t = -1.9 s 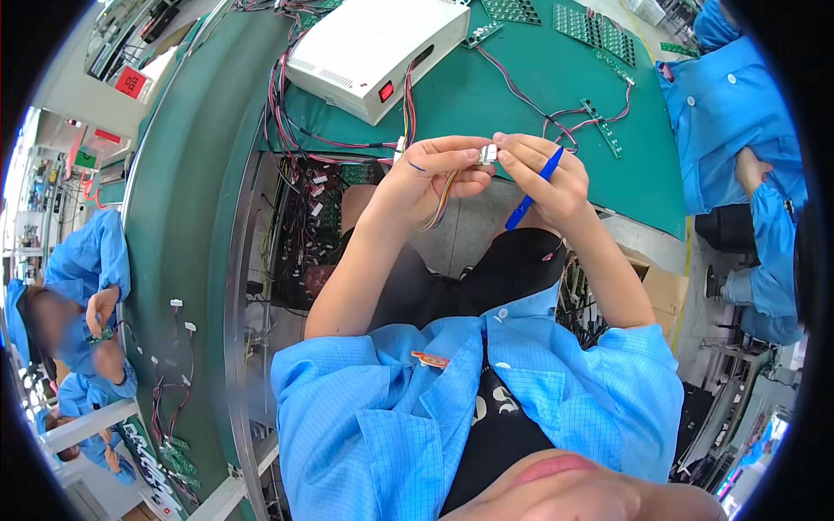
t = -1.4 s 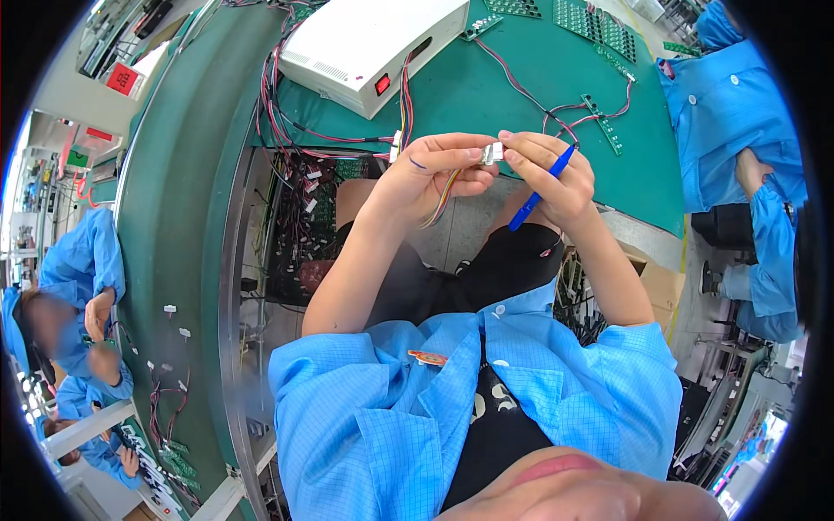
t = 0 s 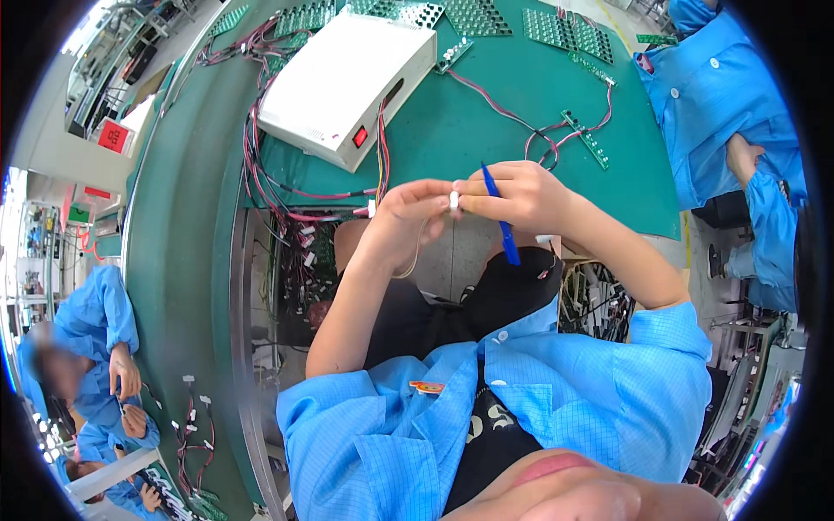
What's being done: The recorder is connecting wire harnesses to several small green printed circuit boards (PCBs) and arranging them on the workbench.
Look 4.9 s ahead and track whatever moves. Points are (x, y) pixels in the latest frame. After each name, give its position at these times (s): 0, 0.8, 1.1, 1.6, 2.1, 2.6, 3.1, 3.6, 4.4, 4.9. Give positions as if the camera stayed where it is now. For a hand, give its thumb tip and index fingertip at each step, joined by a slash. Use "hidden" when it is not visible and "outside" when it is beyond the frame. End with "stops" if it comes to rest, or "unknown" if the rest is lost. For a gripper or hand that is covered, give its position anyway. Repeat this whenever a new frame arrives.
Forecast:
blue pen: (500, 214) (485, 129) (491, 141) (490, 145) (489, 145) (525, 107) outside (305, 33) (199, 191) (156, 192)
test connector with multicolored wires: (450, 202) hidden hidden hidden hidden (410, 217) (395, 217) (452, 247) (455, 254) (316, 242)
narrow green circuit board with wire harness: (455, 53) (456, 68) (480, 79) (488, 82) (486, 84) (482, 77) hidden hidden (164, 280) (164, 280)
left hand: (444, 200)/(458, 194) (452, 109)/(440, 97) (455, 102)/(451, 94) (457, 102)/(457, 94) (456, 100)/(451, 69) (419, 224)/(405, 219) (400, 249)/(399, 246) (448, 274)/(441, 267) (432, 279)/(428, 271) (189, 384)/(187, 393)
right hand: (483, 203)/(472, 190) (490, 122)/(476, 104) (499, 138)/(483, 120) (497, 139)/(481, 118) (497, 138)/(479, 120) (530, 99)/(521, 92) outside (89, 131)/(87, 129) (176, 206)/(188, 213) (140, 222)/(142, 215)

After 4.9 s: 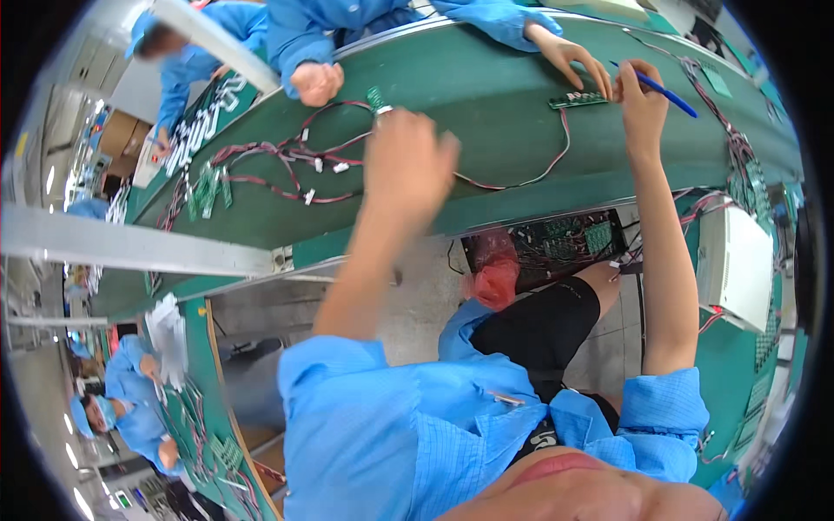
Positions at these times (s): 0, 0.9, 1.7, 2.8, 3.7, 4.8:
blue pen: (657, 89) (655, 112) (563, 134) (619, 86) (730, 365) (646, 499)
small green circuit board with wire harness: (378, 103) (473, 83) (496, 122) (509, 98) (509, 98) hidden
large green circuit panel with wire bundle: (715, 81) (715, 81) (715, 81) (715, 81) (715, 81) (709, 27)
left hand: (449, 141)/(427, 135) (453, 101)/(449, 96) (470, 144)/(481, 130) (543, 156)/(535, 147) (646, 113)/(639, 85) (691, 20)/(686, 13)
right hand: (622, 63)/(620, 61) (627, 81)/(621, 73) (525, 115)/(519, 122) (587, 80)/(590, 88) (751, 318)/(756, 284) (672, 481)/(675, 474)

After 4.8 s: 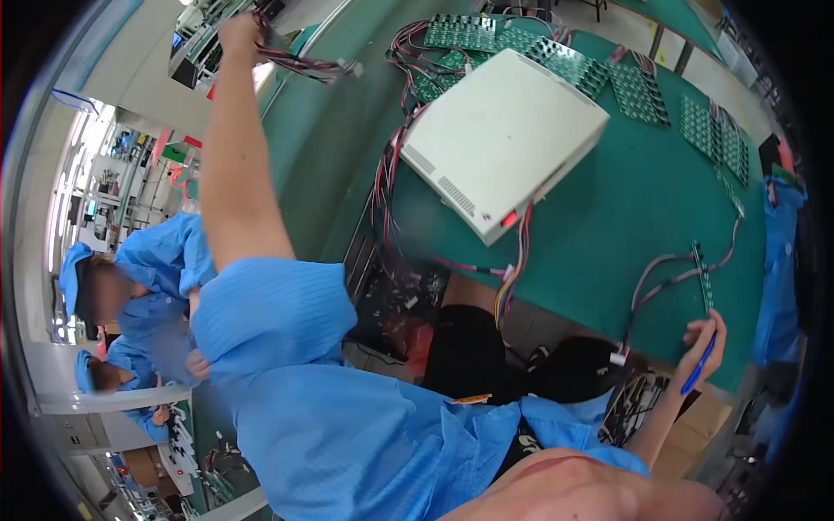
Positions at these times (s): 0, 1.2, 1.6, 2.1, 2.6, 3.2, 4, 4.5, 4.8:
blue pen: (700, 362) (688, 360) (708, 318) (715, 285) (692, 291) (615, 314) (630, 280) (616, 283) (613, 280)
test connector with multicolored wires: hidden hidden hidden hidden hidden (474, 279) (551, 241) (559, 237) (561, 240)
narrow green circuit board with wire harness: (702, 277) (702, 277) (702, 277) (669, 237) (683, 195) stops
narrow green circuit board with wire harness: (730, 193) (730, 193) (730, 193) (737, 209) (733, 212) stops
large green circuit panel with wire bundle: (261, 16) (543, 116) stops
left hand: (256, 30)/(250, 30) (491, 10)/(485, 7) (656, 293)/(636, 263) (635, 172)/(633, 177) (656, 184)/(645, 145) (506, 305)/(502, 290) (552, 281)/(558, 277) (556, 261)/(567, 251) (558, 265)/(567, 255)
right hand: (709, 319)/(707, 306) (703, 320)/(701, 309) (710, 289)/(718, 276) (712, 261)/(715, 252) (693, 276)/(697, 267) (613, 301)/(592, 295) (595, 256)/(585, 251) (583, 259)/(574, 255) (580, 260)/(580, 256)

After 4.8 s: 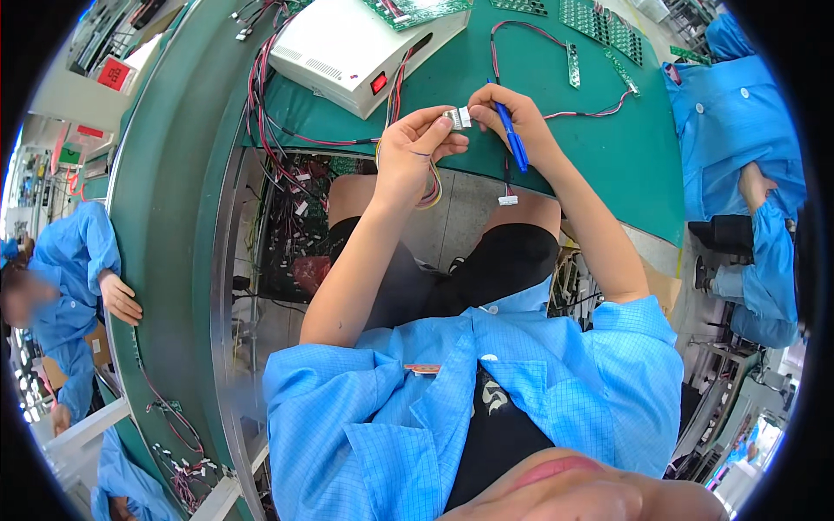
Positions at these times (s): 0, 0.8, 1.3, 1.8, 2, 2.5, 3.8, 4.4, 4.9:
blue pen: (509, 128) (573, 118) (590, 76) (587, 80) (586, 79) (567, 62) (531, 199) (524, 157) (524, 156)
test connector with multicolored wires: (453, 119) (449, 127) (446, 138) (453, 136) (454, 136) (449, 137) (433, 134) (460, 131) (460, 137)
narrow green circuit board with wire harness: (622, 73) (622, 73) (622, 73) (622, 73) (622, 73) (622, 73) (649, 83) (640, 80) (635, 79)
left hand: (446, 115)/(455, 110) (453, 125)/(460, 112) (467, 146)/(458, 122) (471, 143)/(463, 125) (472, 141)/(465, 124) (472, 139)/(463, 129) (440, 136)/(436, 125) (457, 128)/(465, 120) (459, 133)/(468, 126)
right hand: (469, 112)/(470, 112) (548, 86)/(546, 81) (580, 63)/(587, 57) (582, 66)/(586, 59) (582, 62)/(585, 55) (567, 54)/(566, 43) (514, 180)/(503, 174) (480, 134)/(482, 137) (477, 136)/(478, 137)

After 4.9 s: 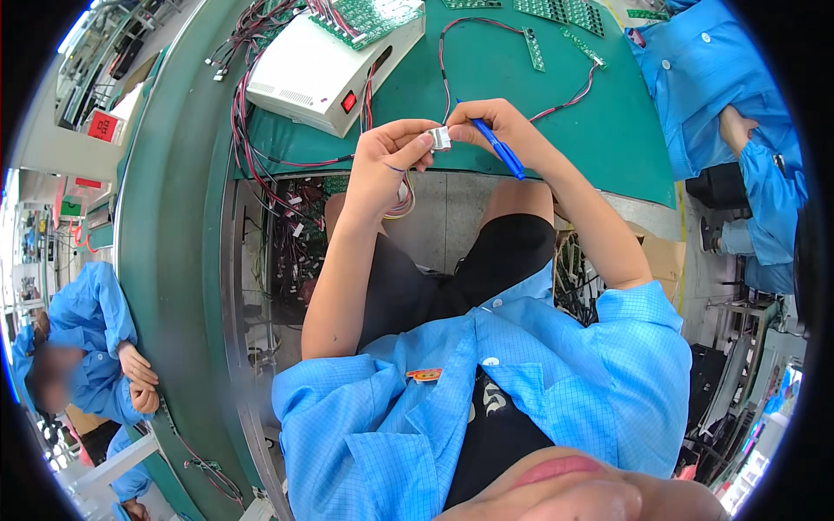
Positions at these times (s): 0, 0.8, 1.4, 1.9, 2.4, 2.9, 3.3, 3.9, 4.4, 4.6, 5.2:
blue pen: (496, 146) (556, 77) (569, 119) (558, 112) (555, 114) (556, 115) (558, 115) (555, 117) (558, 117) (554, 113) (593, 95)
test connector with multicolored wires: (433, 139) (411, 142) (480, 98) (474, 105) (471, 106) (470, 104) (473, 104) (472, 104) (475, 109) (474, 104) (484, 135)
narrow green circuit board with wire harness: (584, 47) (584, 45) (521, 75) (510, 79) (505, 79) (506, 80) (509, 81) (507, 84) (515, 90) (514, 84) (580, 59)
left hand: (431, 136)/(439, 127) (407, 132)/(415, 125) (487, 60)/(496, 63) (491, 87)/(491, 72) (484, 88)/(486, 73) (472, 86)/(486, 71) (474, 87)/(487, 73) (474, 88)/(488, 73) (476, 98)/(488, 84) (476, 92)/(491, 78) (497, 134)/(487, 129)
right hand: (448, 135)/(451, 136) (546, 63)/(555, 51) (556, 99)/(563, 100) (550, 94)/(551, 90) (548, 96)/(547, 92) (551, 99)/(548, 94) (551, 99)/(548, 95) (552, 100)/(549, 96) (552, 102)/(548, 95) (548, 100)/(549, 95) (600, 89)/(599, 84)

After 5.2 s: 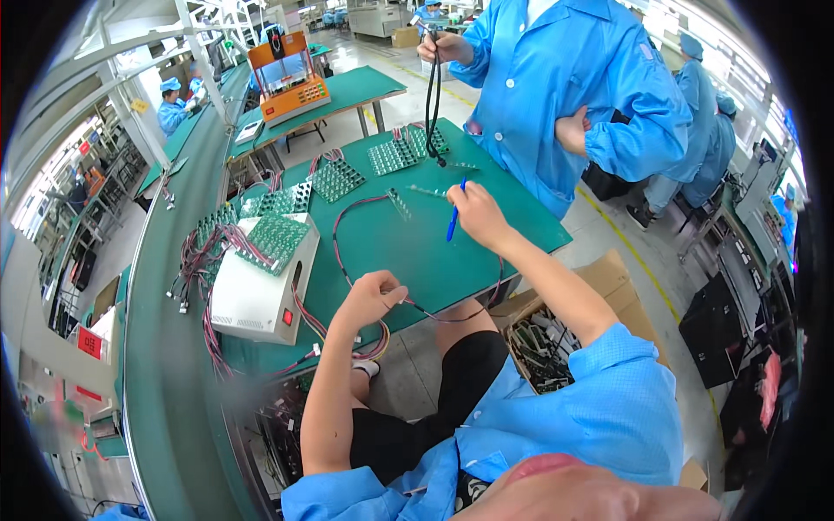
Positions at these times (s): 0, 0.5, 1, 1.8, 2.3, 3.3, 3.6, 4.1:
blue pen: (456, 211) (457, 228) (460, 229) (443, 216) (459, 237) (481, 203) (464, 178) (446, 168)
test connector with multicolored wires: (395, 294) (387, 319) (387, 336) (406, 382) (400, 380) hidden hidden hidden
narrow green circuit board with wire harness: (431, 191) (436, 213) (439, 214) (438, 208) (446, 216) (437, 219) stops
left hand: (403, 289)/(396, 289) (404, 320)/(392, 321) (408, 336)/(399, 340) (421, 374)/(409, 376) (419, 373)/(409, 375) (444, 245)/(441, 229) stops
right hand: (459, 202)/(455, 199) (455, 224)/(455, 215) (456, 226)/(455, 215) (447, 222)/(431, 200) (453, 240)/(448, 215) (457, 196)/(450, 203) (444, 182)/(444, 194) (424, 174)/(427, 182)

